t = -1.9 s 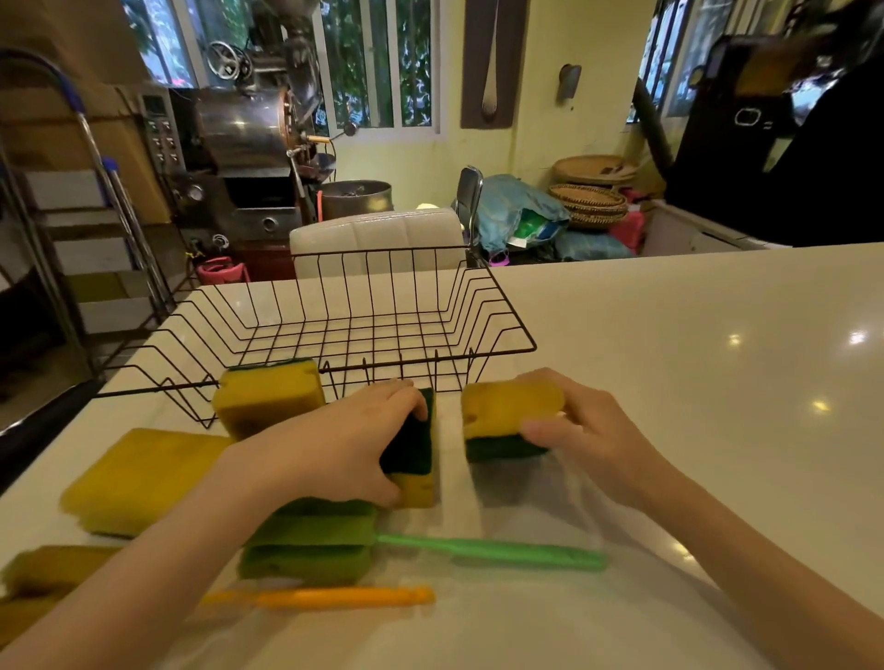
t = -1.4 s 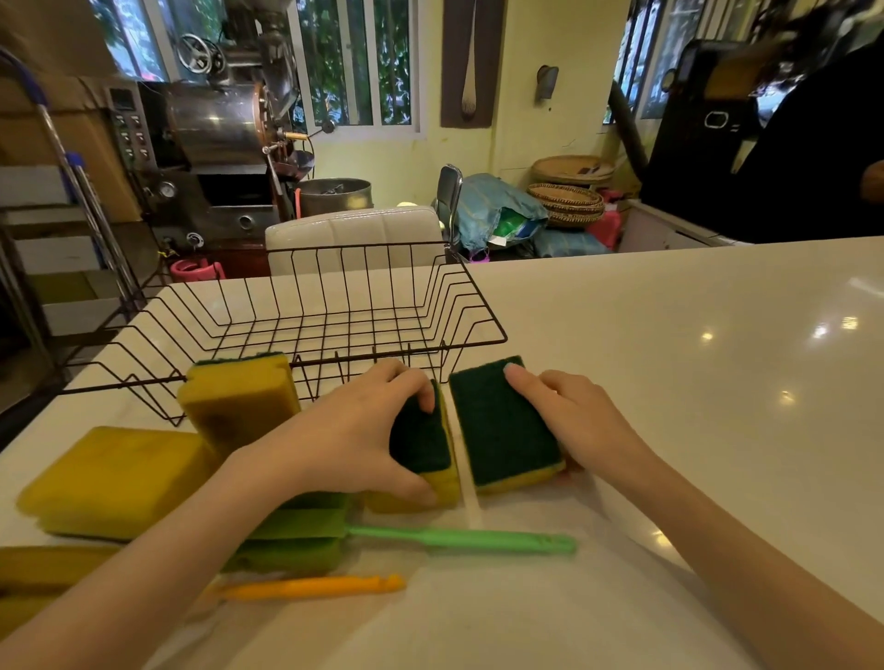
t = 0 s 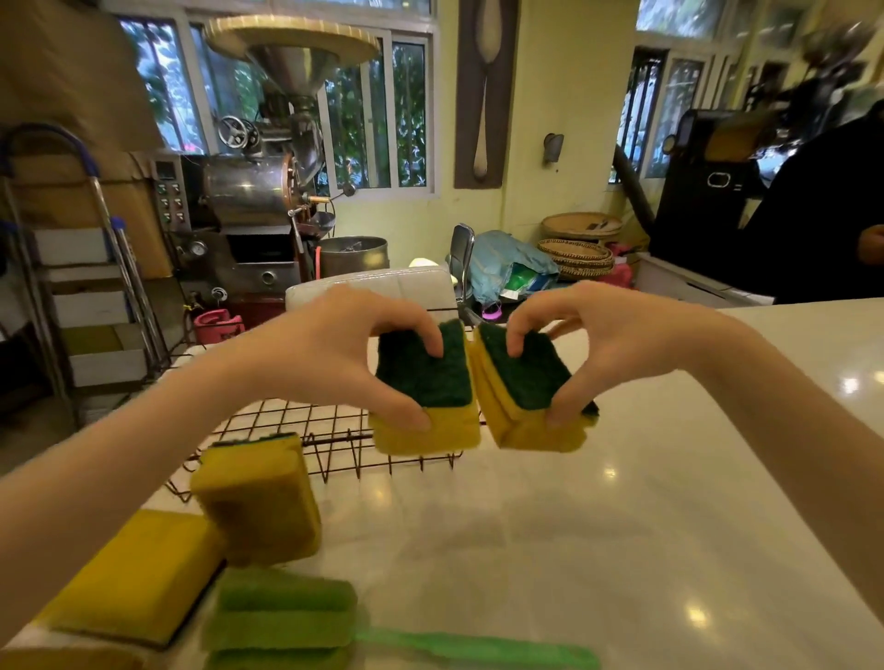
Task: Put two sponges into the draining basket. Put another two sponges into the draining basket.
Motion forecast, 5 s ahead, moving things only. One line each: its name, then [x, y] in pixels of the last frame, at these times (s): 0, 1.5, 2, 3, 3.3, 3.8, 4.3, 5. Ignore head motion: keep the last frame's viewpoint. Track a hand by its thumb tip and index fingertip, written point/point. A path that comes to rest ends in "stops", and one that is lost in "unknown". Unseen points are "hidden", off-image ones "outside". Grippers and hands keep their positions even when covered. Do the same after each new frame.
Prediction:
yellow sponge with green scouring top: [425, 387] [364, 377] [366, 379] [350, 388] stops
yellow sponge with green scouring top: [530, 391] [417, 374] stops
yellow sponge with green scouring top: [258, 497] [258, 497] [258, 497] [256, 499] [320, 510] [355, 521] stops
yellow sponge with green scouring top: [135, 576] [135, 576] [135, 576] [135, 576] [158, 559] [179, 553] [163, 536] [196, 557]
left hand: [437, 425]/[456, 353] [370, 391]/[378, 359] [375, 394]/[381, 366] [168, 574]/[192, 481] [194, 621]/[225, 505] [173, 613]/[227, 514] [157, 566]/[221, 462] [131, 555]/[172, 509]
right hand: [535, 412]/[501, 359] [417, 392]/[402, 358] [412, 397]/[402, 363] [227, 534]/[214, 436] [310, 559]/[292, 471] [379, 587]/[335, 520] [386, 556]/[353, 541] [387, 559]/[353, 531]

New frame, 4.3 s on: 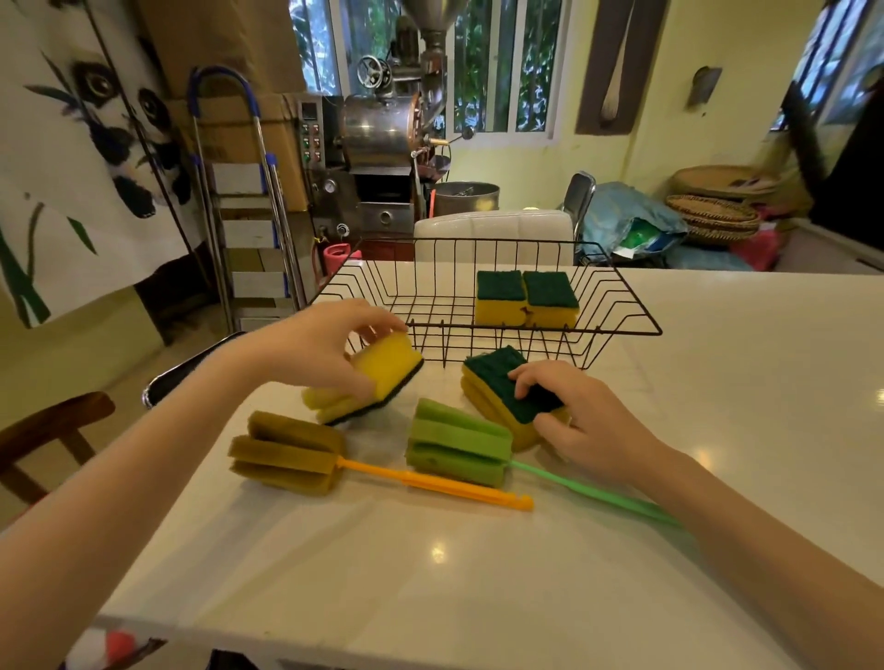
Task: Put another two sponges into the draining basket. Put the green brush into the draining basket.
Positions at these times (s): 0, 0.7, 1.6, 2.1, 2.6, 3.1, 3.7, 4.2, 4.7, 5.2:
yellow sponge with green scouring top: [508, 395] [509, 396] [514, 401] [533, 385] [494, 265] [454, 257] [453, 296] stops
yellow sponge with green scouring top: [367, 377] [372, 408] [377, 405] [360, 358] [403, 263] [402, 293] [400, 299] [402, 301] [400, 300] [403, 291]
left hand: [378, 388]/[416, 327] [343, 388]/[364, 366] [390, 442]/[398, 393] [354, 382]/[388, 346] [405, 283]/[421, 243] [407, 305]/[419, 275] [407, 308]/[418, 281] [410, 311]/[420, 285] [425, 305]/[434, 276] [515, 384]/[529, 253]
right hand: [537, 418]/[513, 401] [536, 421]/[509, 398] [524, 437]/[495, 393] [538, 420]/[510, 366] [495, 266]/[487, 239] [448, 272]/[446, 235] [447, 307]/[438, 276] [437, 316]/[432, 284] [437, 313]/[431, 277] [495, 348]/[499, 257]

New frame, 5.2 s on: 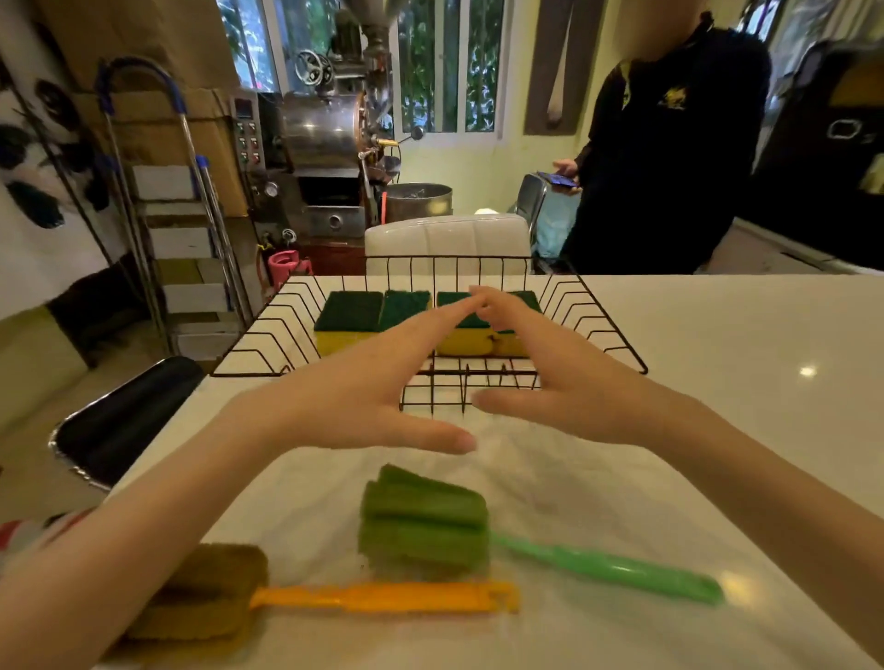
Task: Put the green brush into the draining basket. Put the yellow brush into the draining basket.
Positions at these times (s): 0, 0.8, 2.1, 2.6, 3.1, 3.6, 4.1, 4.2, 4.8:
green sponge brush with green handle: [504, 543] [504, 537] [398, 341] [396, 356] stops
yellow sponge brush with orange handle: [283, 597] [283, 597] [283, 597] [283, 597] [283, 597] [283, 597] [286, 653] [290, 637] [400, 377]
left hand: [490, 450]/[497, 284] [447, 565]/[486, 482] [365, 355]/[382, 319] [360, 360]/[360, 326] [329, 321]/[330, 274] [212, 491]/[254, 386] outside/[238, 576] outside/[239, 582] [328, 338]/[308, 239]
right hand: [461, 395]/[460, 285] [569, 567]/[550, 541] [461, 347]/[452, 341] [447, 371]/[440, 371] [406, 340]/[388, 311] [299, 618]/[253, 469] outside/[297, 646] [327, 668]/[302, 645] [420, 405]/[402, 401]

